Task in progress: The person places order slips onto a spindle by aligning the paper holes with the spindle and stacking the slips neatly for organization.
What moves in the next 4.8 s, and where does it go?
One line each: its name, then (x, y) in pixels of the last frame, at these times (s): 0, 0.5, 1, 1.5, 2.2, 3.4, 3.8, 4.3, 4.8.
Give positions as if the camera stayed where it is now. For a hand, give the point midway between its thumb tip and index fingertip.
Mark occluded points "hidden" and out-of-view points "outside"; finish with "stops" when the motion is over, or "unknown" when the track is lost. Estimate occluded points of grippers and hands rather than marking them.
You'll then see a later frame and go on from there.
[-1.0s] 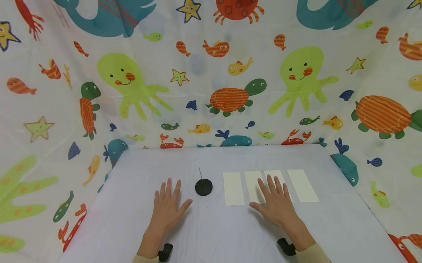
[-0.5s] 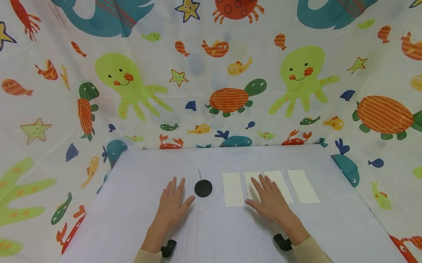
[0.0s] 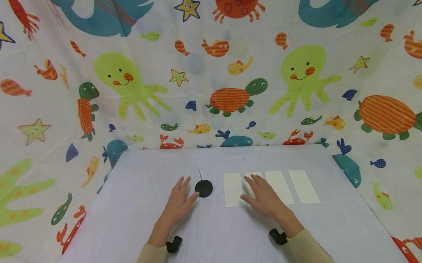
left hand: (190, 186) (194, 184) (198, 185) stops
right hand: (240, 188) (235, 185) (233, 188) (234, 191) (233, 191) (231, 190) (230, 191) stops

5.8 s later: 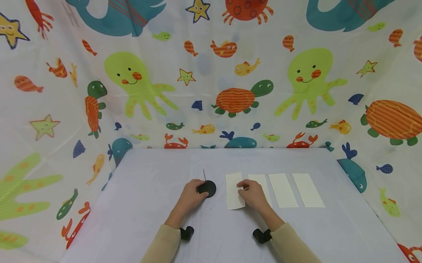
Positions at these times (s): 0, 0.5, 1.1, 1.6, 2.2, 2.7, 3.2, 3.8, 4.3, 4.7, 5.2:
cream lined order slip: (235, 191) (236, 187) (232, 183) (231, 181) (223, 179) (218, 178) (213, 180) stops
left hand: (202, 189) (202, 188) (202, 188) (202, 188) (200, 189) (196, 176) (194, 165) (198, 166) stops
right hand: (236, 190) (236, 187) (232, 183) (231, 181) (223, 178) (218, 178) (213, 179) stops

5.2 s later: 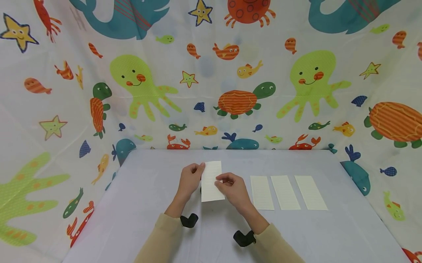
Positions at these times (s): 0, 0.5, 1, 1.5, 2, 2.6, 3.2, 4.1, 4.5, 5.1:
cream lined order slip: (212, 181) (212, 181) (212, 182) (211, 184) (212, 189) (213, 196) (213, 201) stops
left hand: (201, 167) (200, 168) (200, 169) (201, 169) (201, 176) (201, 181) (202, 185) (204, 190) stops
right hand: (212, 181) (212, 181) (212, 182) (211, 184) (212, 189) (213, 198) (216, 204) (215, 205) (217, 206) (228, 207)

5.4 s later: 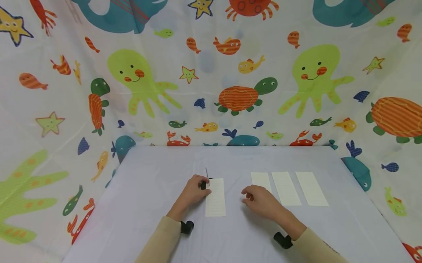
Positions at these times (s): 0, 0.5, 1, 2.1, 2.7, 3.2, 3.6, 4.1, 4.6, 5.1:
cream lined order slip: (262, 183) (262, 183) (262, 183) (261, 190) (260, 190) (258, 188) (256, 187) (251, 186) (245, 185) (237, 183)
right hand: (240, 200) (254, 192) (263, 189) (262, 192) (263, 188) (260, 187) (259, 186) (254, 185) (247, 184) (239, 183)

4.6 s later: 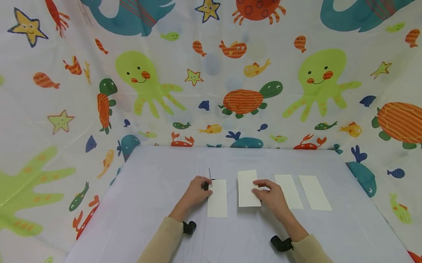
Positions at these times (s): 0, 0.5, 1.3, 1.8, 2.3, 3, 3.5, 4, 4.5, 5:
cream lined order slip: (249, 188) (240, 186) (226, 181) (218, 179) (216, 179) (216, 180) (215, 180) (216, 186) (217, 193) (217, 196)
left hand: (207, 189) (205, 185) (202, 166) (204, 163) (205, 164) (206, 165) (206, 165) (206, 173) (206, 177) (206, 181)
right hand: (250, 187) (242, 186) (228, 180) (220, 178) (217, 179) (217, 181) (217, 181) (218, 187) (219, 195) (220, 201)

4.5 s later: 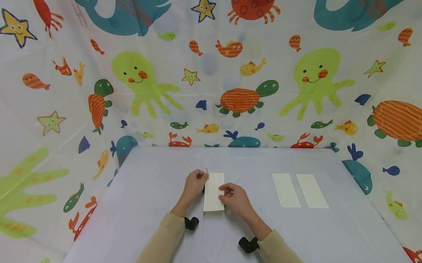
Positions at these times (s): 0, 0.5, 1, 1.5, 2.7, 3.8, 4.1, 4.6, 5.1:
left hand: (203, 177) (204, 180) (205, 182) (204, 182) (207, 187) stops
right hand: (216, 195) (217, 200) (218, 203) (218, 204) (224, 203) (247, 198) (254, 196) (266, 195) (274, 193)

